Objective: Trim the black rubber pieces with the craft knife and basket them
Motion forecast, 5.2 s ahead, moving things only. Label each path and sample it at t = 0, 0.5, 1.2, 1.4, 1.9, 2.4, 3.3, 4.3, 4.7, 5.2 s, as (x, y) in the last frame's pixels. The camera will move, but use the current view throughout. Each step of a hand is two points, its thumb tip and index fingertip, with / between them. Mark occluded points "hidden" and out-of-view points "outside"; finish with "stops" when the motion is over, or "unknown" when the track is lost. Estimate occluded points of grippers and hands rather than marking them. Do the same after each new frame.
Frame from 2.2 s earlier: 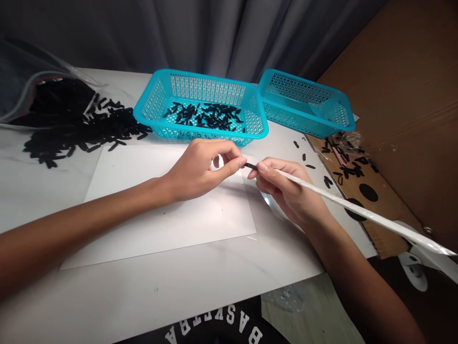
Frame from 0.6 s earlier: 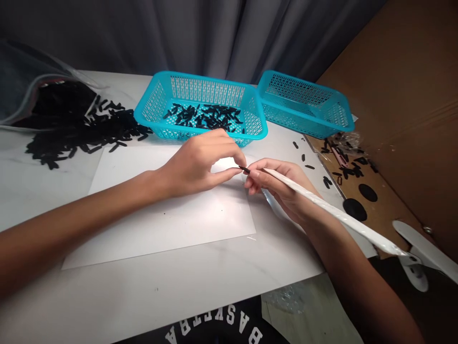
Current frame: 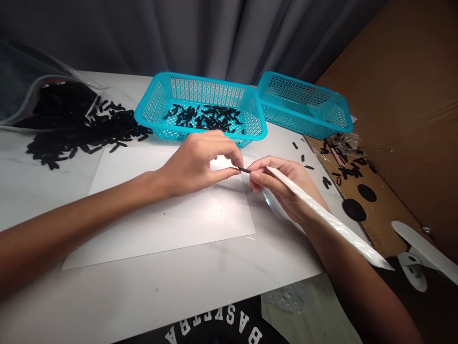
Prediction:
craft knife with long white wrapped handle: (326, 215) (324, 219) (341, 214) (347, 213) (345, 213) (352, 207) (276, 200) (265, 201) (265, 206) (262, 209)
small black rubber piece: (245, 170) (245, 171) (249, 170) (250, 169) (249, 171) (241, 141) hidden hidden hidden hidden
left hand: (242, 167)/(241, 170) (243, 170)/(241, 172) (248, 173)/(241, 173) (250, 174)/(241, 175) (250, 176)/(240, 176) (237, 140)/(229, 148) (136, 150)/(120, 104) unknown
right hand: (248, 174)/(249, 173) (247, 177)/(252, 172) (253, 168)/(255, 178) (254, 166)/(254, 180) (253, 167)/(254, 180) (257, 162)/(248, 173) (239, 167)/(239, 176) (229, 174)/(233, 180) (231, 175)/(233, 182) (231, 179)/(234, 184)

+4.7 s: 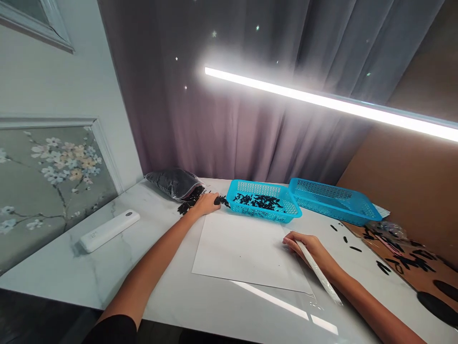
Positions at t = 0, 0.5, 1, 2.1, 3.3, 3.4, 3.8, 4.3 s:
craft knife with long white wrapped handle: (318, 272) (317, 274) (331, 265) (309, 245) (285, 291) (286, 292) (290, 284) (293, 282)
small black rubber piece: hidden hidden hidden hidden (259, 256) (259, 254) (264, 250) (267, 247)
right hand: (284, 239)/(285, 248) (284, 241)/(286, 250) (301, 235)/(304, 238) (282, 215)/(280, 222) (264, 256)/(265, 257) (264, 256)/(264, 259) (269, 252)/(266, 248) (273, 248)/(272, 250)

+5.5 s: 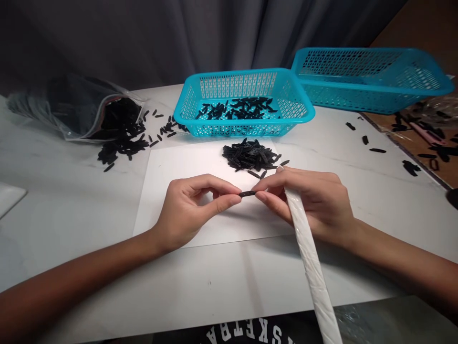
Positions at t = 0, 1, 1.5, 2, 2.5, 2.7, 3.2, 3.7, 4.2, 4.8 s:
craft knife with long white wrapped handle: (308, 256) (312, 258) (320, 261) (328, 263) (356, 247) (346, 158) (288, 188) (271, 204) (277, 203) (291, 215)
small black rubber piece: (248, 193) (247, 196) (248, 197) (246, 197) (246, 195) (271, 109) hidden hidden hidden hidden
small black rubber piece: hidden hidden hidden hidden hidden hidden hidden (241, 169) (246, 165) (250, 165)
left hand: (240, 198)/(238, 195) (241, 201)/(239, 198) (240, 196)/(238, 198) (238, 190)/(235, 202) (237, 188)/(235, 202) (232, 183)/(233, 175) (233, 158)/(236, 151) (243, 174)/(243, 169) (245, 172)/(242, 157) (246, 164)/(244, 162)
right hand: (259, 193)/(258, 199) (255, 195)/(255, 199) (258, 194)/(259, 203) (259, 194)/(262, 206) (251, 187)/(262, 202) (269, 103)/(273, 115) (257, 154)/(256, 151) (245, 173)/(244, 169) (252, 167)/(252, 165) (255, 169)/(258, 167)

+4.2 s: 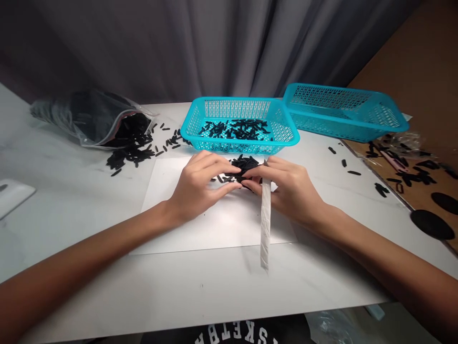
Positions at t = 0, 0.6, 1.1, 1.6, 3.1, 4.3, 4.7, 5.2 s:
craft knife with long white wrapped handle: (266, 214) (276, 224) (276, 219) (280, 227) (292, 240) (328, 254) (330, 254) (333, 160)
left hand: (240, 184)/(237, 171) (240, 178)/(238, 176) (243, 184)/(240, 178) (241, 180)/(242, 179) (245, 184)/(243, 183) (242, 179)/(240, 191) (241, 177)/(239, 192) (223, 180)/(226, 179)
right hand: (246, 181)/(245, 179) (248, 182)/(250, 181) (247, 182)/(254, 183) (249, 182)/(251, 185) (248, 186)/(252, 187) (251, 186)/(249, 191) (250, 186)/(249, 192) (289, 121)/(284, 146)

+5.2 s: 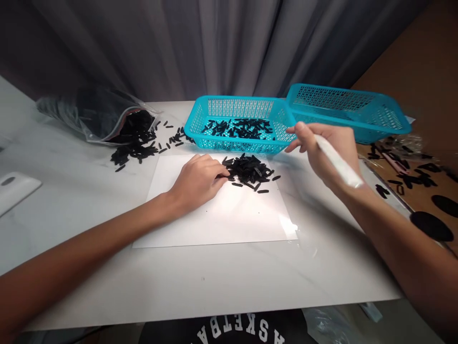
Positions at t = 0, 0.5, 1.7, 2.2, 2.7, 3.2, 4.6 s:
craft knife with long white wrapped handle: (336, 160) (290, 227) (332, 242) (370, 238) (393, 176) (304, 229) (324, 237)
small black rubber piece: hidden (246, 178) (254, 174) (270, 164) hidden hidden hidden
small black rubber piece: hidden hidden hidden hidden (230, 175) (245, 179) (250, 176)
left hand: (226, 178)/(228, 176) (242, 179)/(246, 180) (247, 174)/(248, 174) (244, 171)/(244, 174) (226, 177)/(229, 174) (240, 180)/(238, 179) (244, 179)/(248, 172)
right hand: (293, 120)/(287, 145) (249, 181)/(247, 179) (256, 182)/(259, 175) (283, 157)/(291, 158) (292, 133)/(284, 148) (247, 184)/(246, 178) (253, 182)/(255, 177)

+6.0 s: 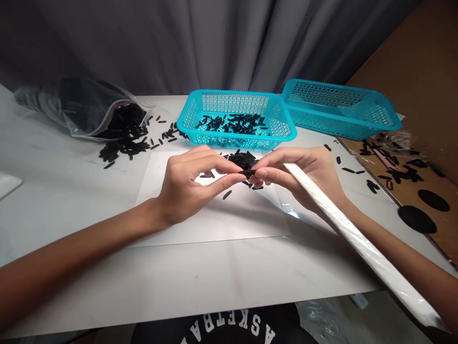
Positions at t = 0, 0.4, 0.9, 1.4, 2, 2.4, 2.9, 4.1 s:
craft knife with long white wrapped handle: (356, 239) (355, 239) (349, 237) (329, 233) (345, 239) (322, 146) (283, 223) (297, 225)
small black rubber piece: (228, 195) (228, 195) (228, 195) (228, 195) (228, 195) (228, 191) (238, 174) (243, 172)
left hand: (242, 176)/(242, 179) (239, 172)/(241, 180) (241, 172)/(240, 177) (240, 172)/(239, 176) (235, 168)/(235, 179) (227, 188)/(228, 192) (233, 176)/(241, 166) (236, 172)/(239, 173)
right hand: (251, 172)/(254, 177) (251, 174)/(255, 179) (251, 177)/(253, 172) (250, 179)/(253, 173) (250, 174)/(252, 177) (290, 113)/(287, 119) (242, 182)/(242, 177) (246, 178)/(251, 174)

